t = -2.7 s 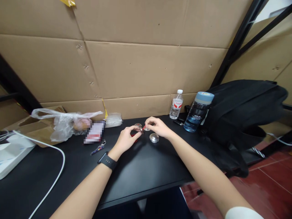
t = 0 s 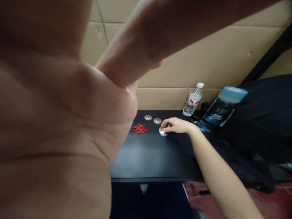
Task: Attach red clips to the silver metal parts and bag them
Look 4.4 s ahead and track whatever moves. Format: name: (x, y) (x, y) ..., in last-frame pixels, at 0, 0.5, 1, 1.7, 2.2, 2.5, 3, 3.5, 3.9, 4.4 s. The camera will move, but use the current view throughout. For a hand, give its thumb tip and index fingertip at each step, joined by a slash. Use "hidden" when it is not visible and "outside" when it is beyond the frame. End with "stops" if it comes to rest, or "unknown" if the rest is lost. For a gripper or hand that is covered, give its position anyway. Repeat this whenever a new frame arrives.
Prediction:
silver metal disc: (157, 120) (157, 120) (157, 120) (157, 120) (160, 121) (159, 122) (158, 121) (154, 115) stops
right hand: (163, 131)/(161, 128) (164, 130)/(162, 129) (162, 123)/(161, 122) (156, 122)/(154, 121) (162, 120)/(158, 120) (161, 121)/(158, 121) (161, 119)/(160, 120) (156, 114)/(157, 115) (156, 115)/(156, 111) (155, 121)/(154, 112)

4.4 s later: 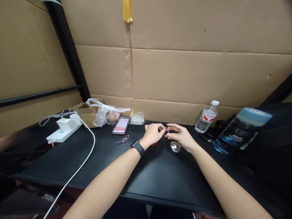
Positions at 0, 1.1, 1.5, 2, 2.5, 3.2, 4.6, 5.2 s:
silver metal disc: (168, 130) (170, 131) (168, 135) (172, 131) (174, 131) (176, 133) (177, 130) (169, 130)
silver metal disc: (169, 130) (171, 131) (168, 135) (172, 131) (175, 131) (177, 133) (178, 130) (170, 130)
small clear plastic bag: hidden (150, 123) (159, 127) (163, 130) (165, 132) (164, 130) (169, 133) (166, 128)
small red clip: (171, 129) (173, 132) (171, 134) (173, 131) (175, 132) (178, 134) hidden hidden
left hand: (165, 129)/(166, 132) (149, 119)/(149, 121) (156, 123)/(157, 119) (157, 126)/(159, 124) (168, 141)/(171, 139) (169, 141)/(170, 138) (163, 134)/(165, 131) (161, 130)/(160, 130)
right hand: (168, 135)/(167, 125) (170, 138)/(170, 129) (167, 141)/(166, 130) (168, 138)/(169, 130) (172, 136)/(172, 129) (173, 139)/(173, 133) (175, 132)/(172, 129) (171, 131)/(171, 131)

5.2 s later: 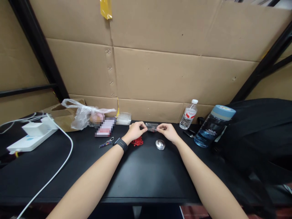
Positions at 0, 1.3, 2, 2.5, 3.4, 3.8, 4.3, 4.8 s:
silver metal disc: (154, 128) (150, 128) (143, 125) (141, 124) (136, 122) stops
silver metal disc: (155, 128) (150, 128) (144, 125) (142, 124) (137, 122) stops
silver metal disc: (160, 144) (160, 144) (160, 144) (160, 144) (160, 144) (157, 143) (155, 136) (150, 127)
small clear plastic bag: (152, 127) (148, 128) (141, 125) (137, 122) stops
left hand: (147, 129)/(146, 130) (145, 127)/(146, 128) (147, 131)/(146, 126) (141, 126)/(140, 124) (139, 138)/(140, 137) (139, 137)/(139, 138) (144, 131)/(144, 131) (149, 129)/(149, 128)
right hand: (157, 129)/(157, 130) (155, 130)/(153, 125) (157, 130)/(154, 129) (159, 132)/(157, 131) (162, 150)/(156, 142) (159, 149)/(154, 141) (155, 142)/(152, 133) (149, 134)/(151, 125)

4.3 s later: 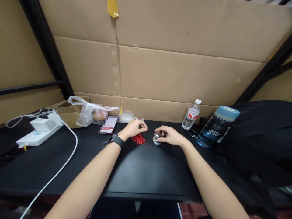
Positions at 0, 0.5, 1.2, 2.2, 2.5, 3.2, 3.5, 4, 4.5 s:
silver metal disc: (157, 135) (153, 126) (152, 126) (152, 129) (151, 133) (158, 132) stops
silver metal disc: (156, 141) (156, 141) (156, 141) (156, 141) (156, 141) (156, 141) (157, 139) (156, 136) (151, 125)
small red clip: (147, 130) (151, 126) (153, 127) (154, 129) (153, 132) (159, 131) hidden hidden hidden
left hand: (147, 130)/(147, 130) (152, 127)/(152, 127) (152, 126)/(152, 127) (153, 130)/(152, 130) (152, 127)/(154, 124) (140, 133)/(143, 134) (140, 135)/(141, 136) (147, 131)/(145, 131) (152, 126)/(152, 126)
right hand: (158, 141)/(155, 132) (152, 132)/(154, 124) (155, 128)/(154, 127) (155, 131)/(155, 132) (155, 132)/(155, 133) (162, 130)/(161, 131) (160, 142)/(155, 134) (159, 141)/(155, 133) (152, 132)/(153, 122)

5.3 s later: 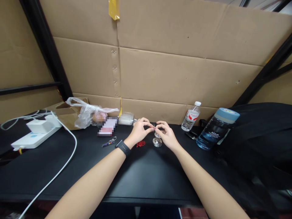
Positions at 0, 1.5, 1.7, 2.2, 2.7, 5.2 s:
silver metal disc: (157, 134) (157, 136) (157, 135) (156, 134) (155, 127) (160, 127)
silver metal disc: (155, 127) (150, 129) (149, 131) (150, 131) (154, 127) (160, 127)
small red clip: hidden hidden (159, 133) (158, 133) hidden (163, 128)
left hand: (154, 129)/(154, 129) (148, 128)/(148, 130) (148, 129)/(148, 131) (148, 130)/(148, 131) (152, 126)/(152, 127) (160, 116)/(161, 98)
right hand: (155, 129)/(155, 130) (158, 134)/(157, 134) (161, 135)/(159, 136) (158, 134)/(157, 134) (156, 126)/(156, 126) (160, 130)/(159, 123)

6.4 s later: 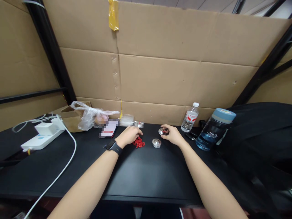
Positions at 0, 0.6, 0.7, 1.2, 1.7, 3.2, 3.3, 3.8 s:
silver metal disc: (162, 131) (161, 132) (161, 131) (161, 132) (161, 130) (159, 138) (158, 138) (154, 135)
silver metal disc: (161, 131) (161, 132) (160, 131) (160, 132) (160, 130) (158, 138) (157, 138) (153, 135)
small clear plastic bag: hidden hidden hidden (123, 121) (146, 124) (153, 130) (152, 129) (150, 124)
small red clip: (165, 131) (165, 132) (164, 132) (164, 132) (165, 131) (162, 137) (162, 136) (158, 134)
left hand: (138, 135)/(143, 135) (134, 130)/(137, 130) (130, 128)/(133, 126) (123, 125)/(125, 125) (148, 129)/(150, 129) (151, 136)/(156, 138) (151, 136)/(156, 136) (148, 133)/(155, 129)
right hand: (162, 136)/(161, 128) (162, 137)/(161, 128) (162, 137)/(161, 128) (162, 137)/(160, 129) (162, 135)/(161, 127) (161, 143)/(161, 139) (159, 142)/(160, 138) (154, 140)/(156, 134)

